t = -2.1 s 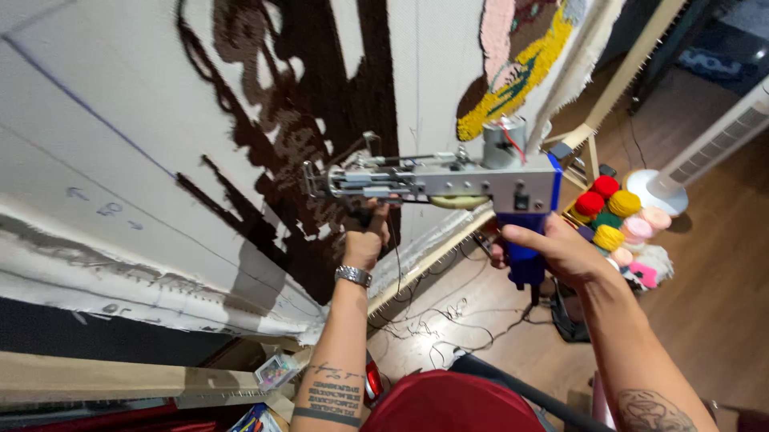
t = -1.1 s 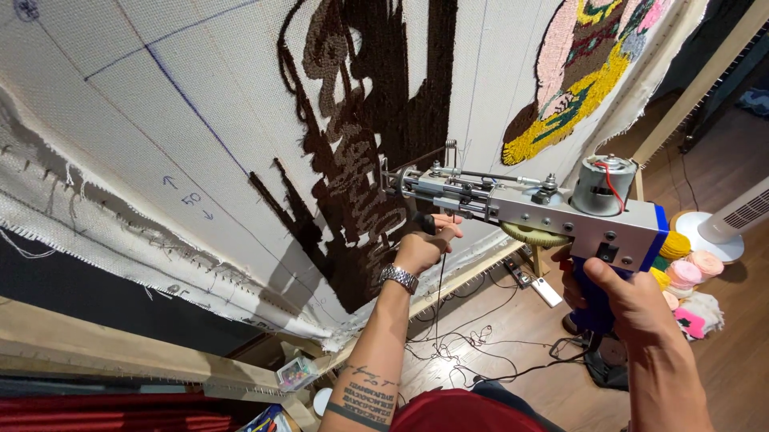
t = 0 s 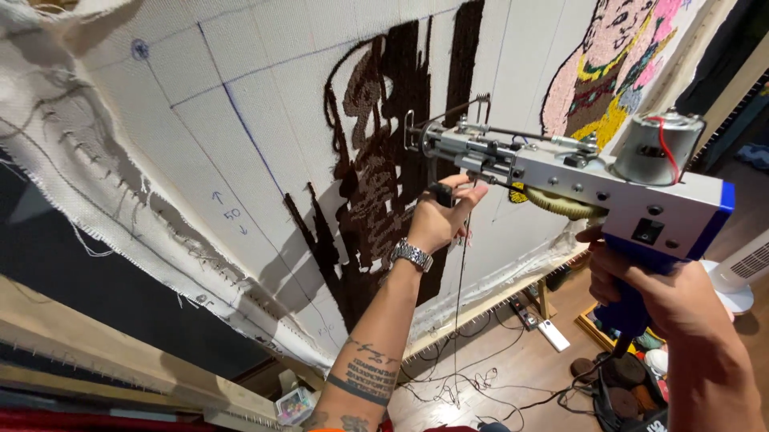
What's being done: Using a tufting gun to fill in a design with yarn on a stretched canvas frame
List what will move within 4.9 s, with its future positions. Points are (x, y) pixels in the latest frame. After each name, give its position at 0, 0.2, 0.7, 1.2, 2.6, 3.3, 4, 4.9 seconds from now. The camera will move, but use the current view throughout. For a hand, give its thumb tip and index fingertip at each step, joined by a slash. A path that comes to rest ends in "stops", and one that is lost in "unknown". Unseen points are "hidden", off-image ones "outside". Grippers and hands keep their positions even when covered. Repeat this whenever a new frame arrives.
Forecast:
silver and blue tufting gun: (589, 190) (592, 169) (573, 156) (555, 150) (499, 163) (492, 163) (503, 147) (509, 139)
left hand: (481, 194)/(472, 179) (482, 168)/(468, 158) (469, 157)/(460, 159) (457, 154)/(453, 158) (429, 148)/(416, 144) (425, 147)/(413, 145) (423, 142)/(422, 133) (429, 131)/(418, 124)
right hand: (598, 255)/(591, 248) (597, 237)/(582, 229) (576, 222)/(565, 214) (558, 211)/(551, 204) (492, 212)/(488, 206) (489, 213)/(481, 206) (498, 203)/(487, 194) (505, 197)/(493, 188)

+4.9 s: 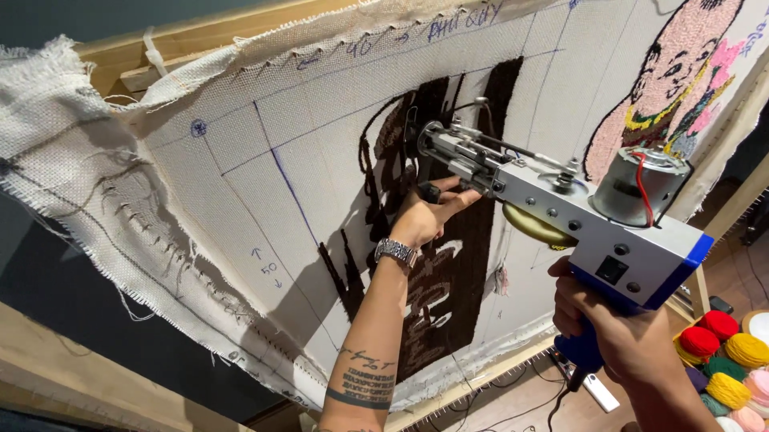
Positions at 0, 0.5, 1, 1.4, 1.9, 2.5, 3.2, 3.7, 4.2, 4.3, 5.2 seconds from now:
silver and blue tufting gun: (568, 212) (574, 209) (647, 230) (696, 249) (668, 244) (637, 236) (624, 234) (624, 234) (556, 239) (549, 243) (560, 220)
left hand: (474, 196)/(461, 183) (473, 193)/(463, 177) (521, 228)/(528, 221) (554, 242)/(558, 244) (530, 258)/(524, 261) (518, 257)/(508, 263) (524, 246)/(515, 250) (525, 246)/(521, 249) (483, 214)/(475, 214) (475, 219)/(476, 213) (481, 209)/(468, 196)
right hand: (571, 286)/(554, 270) (574, 279)/(564, 272) (659, 319)/(633, 291) (725, 353)/(677, 306) (689, 342)/(667, 315) (659, 328)/(630, 302) (646, 311)/(625, 290) (642, 311)/(626, 292) (573, 309)/(582, 258) (567, 306)/(565, 266) (561, 295)/(557, 288)

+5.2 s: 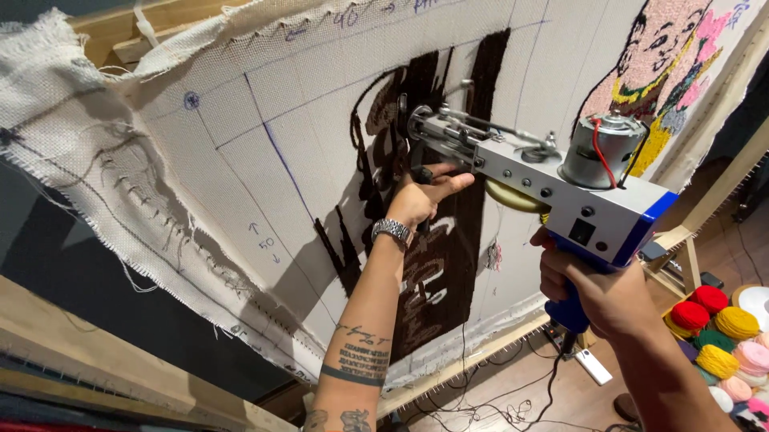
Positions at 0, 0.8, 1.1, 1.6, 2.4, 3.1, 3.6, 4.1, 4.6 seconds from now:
silver and blue tufting gun: (543, 184) (557, 167) (590, 184) (672, 197) (636, 198) (607, 184) (604, 184) (581, 182) (552, 175)
left hand: (469, 177)/(458, 168) (474, 163)/(464, 153) (495, 178)/(486, 189) (533, 198)/(538, 202) (512, 218)/(508, 225) (506, 208)/(502, 207) (506, 205)/(500, 204) (495, 195)/(490, 197) (478, 175)/(473, 183)
right hand: (543, 252)/(539, 246) (558, 240)/(546, 234) (592, 260)/(586, 239) (682, 299)/(671, 277) (667, 292)/(630, 262) (617, 258)/(596, 237) (620, 258)/(596, 235) (588, 250)/(574, 231) (556, 250)/(536, 225)

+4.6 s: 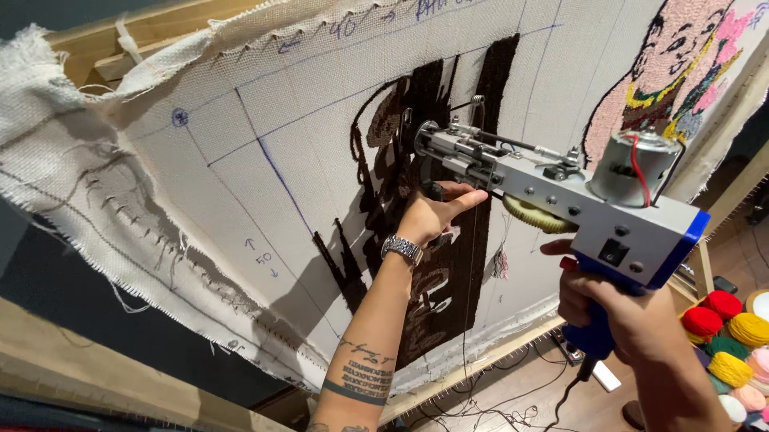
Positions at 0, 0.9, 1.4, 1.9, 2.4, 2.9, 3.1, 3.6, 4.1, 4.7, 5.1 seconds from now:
silver and blue tufting gun: (565, 196) (572, 185) (582, 184) (663, 213) (719, 248) (711, 234) (707, 213) (688, 199) (681, 207) (707, 242) (691, 244)
left hand: (484, 193)/(479, 200) (485, 178)/(484, 179) (492, 177)/(485, 177) (534, 215)/(537, 205) (562, 226)/(551, 221) (446, 153)/(428, 146) (442, 145)/(441, 142) (469, 176)/(462, 169) (442, 143)/(434, 134) (416, 166)/(415, 165) (522, 255)/(499, 234)
right hand: (568, 280)/(546, 250) (571, 256)/(560, 251) (582, 257)/(568, 245) (676, 312)/(648, 272) (729, 350)/(677, 296) (733, 321)/(689, 278) (732, 298)/(686, 259) (723, 273)/(671, 239) (715, 277)/(666, 248) (737, 324)/(686, 288) (740, 340)/(678, 296)

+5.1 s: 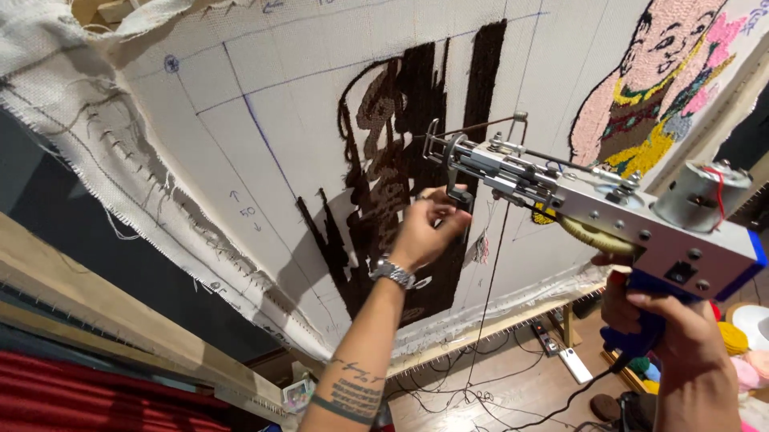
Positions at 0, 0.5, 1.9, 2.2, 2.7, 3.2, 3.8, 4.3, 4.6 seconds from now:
silver and blue tufting gun: (613, 216) (585, 239) (570, 179) (562, 175) (545, 167) (511, 167) (512, 157) (523, 149) (551, 163)
left hand: (471, 217)/(460, 202) (482, 240)/(486, 239) (455, 190)/(461, 181) (451, 188)/(455, 176) (442, 181)/(448, 168) (423, 162)/(434, 159) (421, 151)/(427, 142) (421, 140)/(431, 134) (446, 168)/(450, 147)
right hand: (636, 297)/(598, 261) (611, 322)/(575, 281) (577, 275)/(555, 242) (570, 272)/(549, 235) (551, 257)/(543, 241) (500, 243)/(496, 225) (499, 226)/(494, 226) (507, 220)/(505, 213) (543, 248)/(532, 222)

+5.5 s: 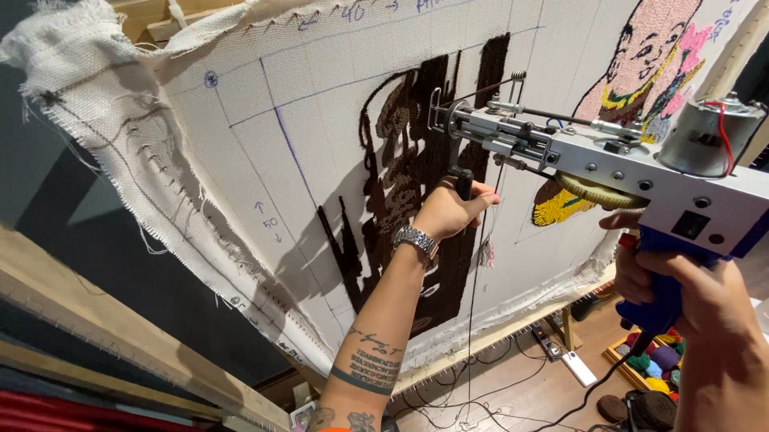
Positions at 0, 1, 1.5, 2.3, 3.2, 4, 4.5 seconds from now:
silver and blue tufting gun: (615, 168) (583, 163) (551, 157) (529, 161) (540, 145) (608, 170) (620, 177)
left hand: (496, 198)/(496, 199) (483, 197)/(484, 193) (475, 180)/(474, 177) (457, 168)/(452, 169) (462, 149)/(457, 147) (506, 183)/(510, 175) (511, 192)/(515, 195)
right hand: (642, 254)/(607, 223) (600, 245)/(573, 221) (560, 239)/(563, 225) (528, 230)/(514, 218) (540, 211)/(527, 199) (621, 257)/(596, 223) (637, 264)/(606, 232)

